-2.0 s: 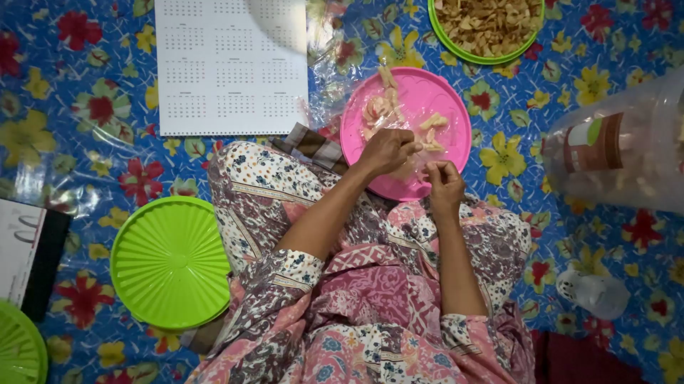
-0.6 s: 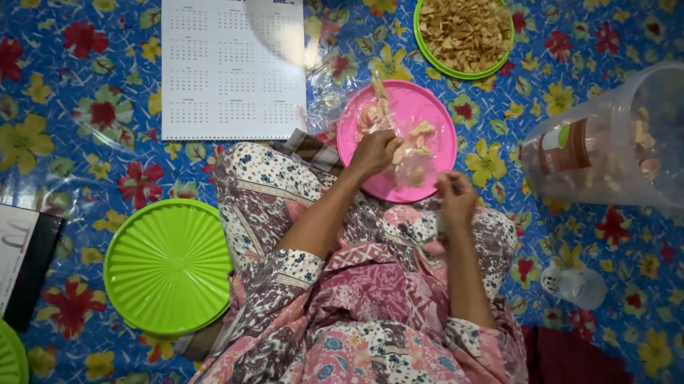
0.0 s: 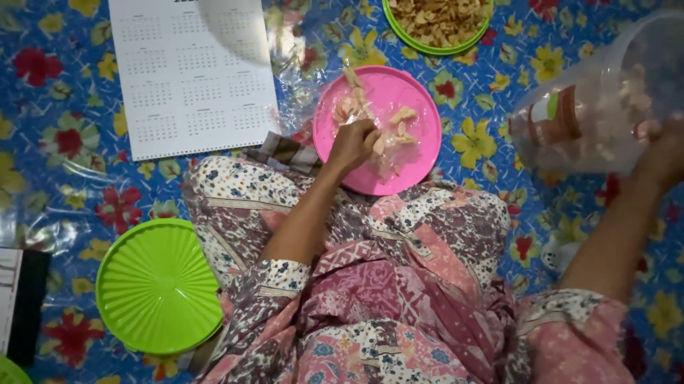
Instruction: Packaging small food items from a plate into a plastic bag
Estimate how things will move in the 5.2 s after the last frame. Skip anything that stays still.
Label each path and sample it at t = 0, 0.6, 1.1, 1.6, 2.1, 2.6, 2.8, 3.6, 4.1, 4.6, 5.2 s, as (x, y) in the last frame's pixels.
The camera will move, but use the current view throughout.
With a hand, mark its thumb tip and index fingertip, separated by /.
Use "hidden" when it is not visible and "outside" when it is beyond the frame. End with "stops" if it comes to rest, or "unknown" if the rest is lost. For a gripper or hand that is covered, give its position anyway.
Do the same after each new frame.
round pale pink cracker: hidden (376, 146) (374, 146) (379, 149) (399, 160) (397, 162) (393, 155) hidden hidden hidden hidden
left hand: (378, 132)/(374, 142) (369, 141)/(367, 129) (370, 146)/(368, 131) (374, 137)/(369, 126) (392, 147)/(386, 129) (385, 147)/(383, 146) (382, 139)/(382, 137) (398, 152)/(396, 150) (397, 158)/(392, 156) (393, 166)/(390, 164) (398, 151)/(383, 152)
right hand: (662, 126)/(661, 124) (398, 155)/(405, 136) (392, 149)/(394, 138) (391, 151)/(397, 148) (420, 156)/(424, 156) (419, 156)/(422, 156) (413, 153)/(420, 152) (392, 157)/(394, 161) (395, 161)/(395, 163) (391, 167)/(394, 170) (398, 161)/(402, 163)

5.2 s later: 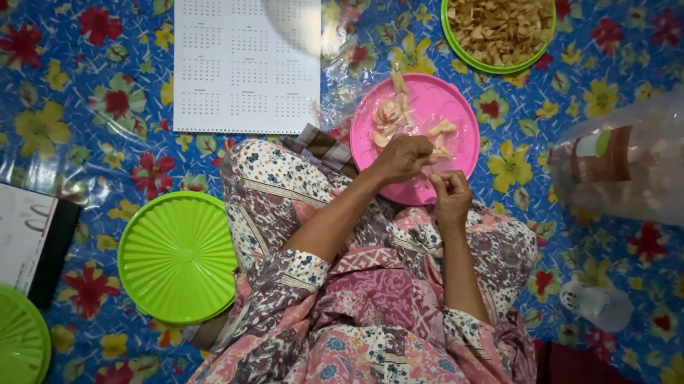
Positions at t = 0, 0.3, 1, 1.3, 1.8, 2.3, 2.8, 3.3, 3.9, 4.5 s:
left hand: (434, 166)/(419, 164) (433, 160)/(419, 160) (431, 156)/(418, 160) (432, 156)/(416, 162) (431, 153)/(416, 159) (428, 167)/(417, 168) (428, 167)/(418, 169) (427, 161)/(415, 164) (427, 153)/(412, 160) (428, 147)/(410, 156)

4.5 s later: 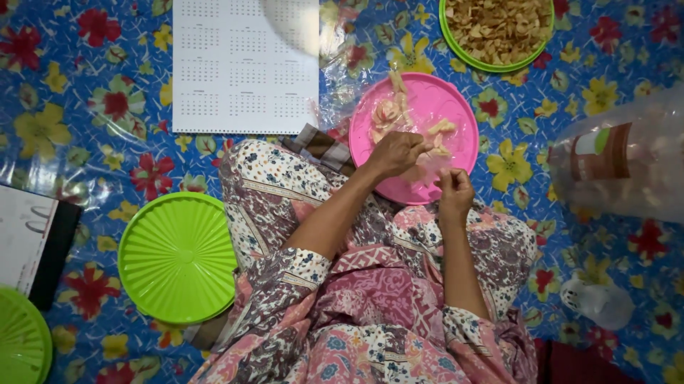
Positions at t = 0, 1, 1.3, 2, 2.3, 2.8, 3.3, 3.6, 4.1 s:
left hand: (430, 149)/(412, 157) (428, 146)/(416, 153) (432, 159)/(422, 158) (427, 166)/(420, 165) (428, 164)/(419, 163) (432, 159)/(418, 157) (428, 157)/(417, 158) stops

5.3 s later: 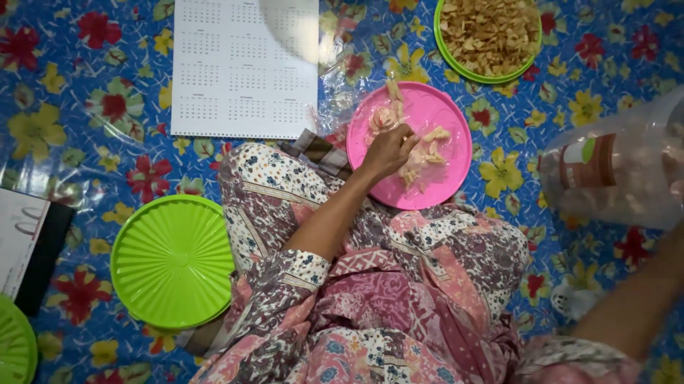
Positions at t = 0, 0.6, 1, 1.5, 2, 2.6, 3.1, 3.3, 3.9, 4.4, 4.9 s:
left hand: (418, 139)/(414, 140) (409, 148)/(410, 140) (406, 165)/(407, 152) (403, 184)/(400, 169) (402, 180)/(405, 167) (407, 136)/(402, 131) (423, 179)/(426, 174) (431, 183)/(430, 180) (407, 160)/(411, 154) (404, 157)/(408, 149) (430, 156)/(429, 135)

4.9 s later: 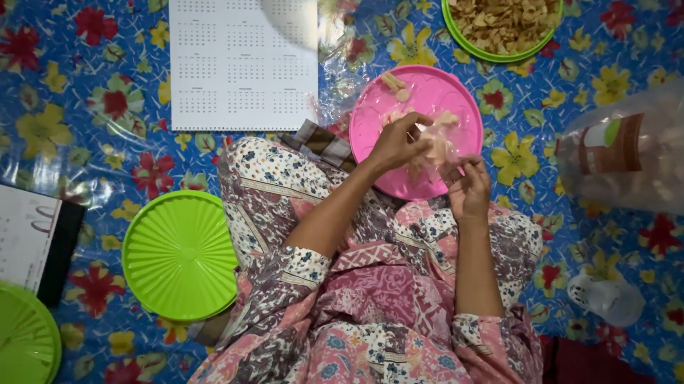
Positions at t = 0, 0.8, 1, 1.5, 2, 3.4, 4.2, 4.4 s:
small clear plastic bag: (436, 160) (421, 176) (418, 176) (415, 179) (416, 176) (425, 162) (428, 157) (427, 156)
left hand: (433, 146)/(431, 122) (435, 167)/(424, 159) (430, 166)/(423, 163) (426, 168)/(425, 167) (425, 161)/(429, 156) (424, 141)/(416, 148) (424, 136)/(415, 145) (424, 134)/(416, 143)
right hand: (468, 162)/(468, 159) (438, 168)/(436, 162) (433, 166)/(431, 160) (429, 171)/(428, 169) (429, 167)/(431, 169) (435, 166)/(438, 169) (440, 160)/(441, 164) (440, 157)/(441, 163)

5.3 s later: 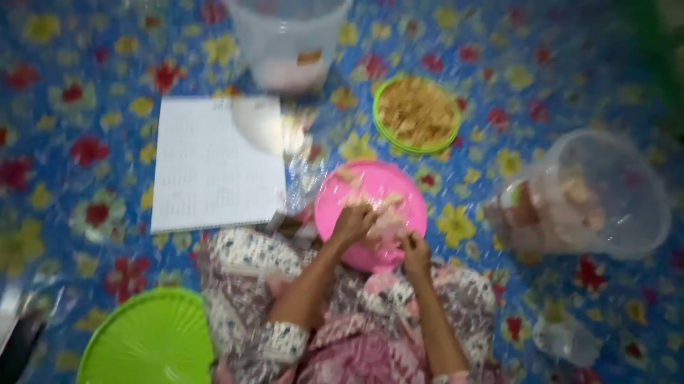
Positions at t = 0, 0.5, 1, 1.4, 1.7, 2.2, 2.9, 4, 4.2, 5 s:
small clear plastic bag: (389, 235) (390, 230) (389, 231) (389, 230) (389, 228) (457, 193) hidden hidden hidden hidden
left hand: (378, 212)/(373, 220) (383, 208)/(370, 219) (383, 210)/(368, 220) (382, 210)/(368, 220) (381, 207)/(373, 218) (373, 192)/(371, 196) (370, 202)/(364, 206) (362, 217)/(360, 214) (365, 212)/(361, 210) (359, 207)/(357, 200)
right hand: (401, 232)/(400, 236) (402, 230)/(399, 232) (402, 233)/(400, 238) (403, 234)/(400, 239) (402, 229)/(398, 232) (491, 199)/(487, 207) (510, 232)/(520, 228) (406, 237)/(407, 229) stops

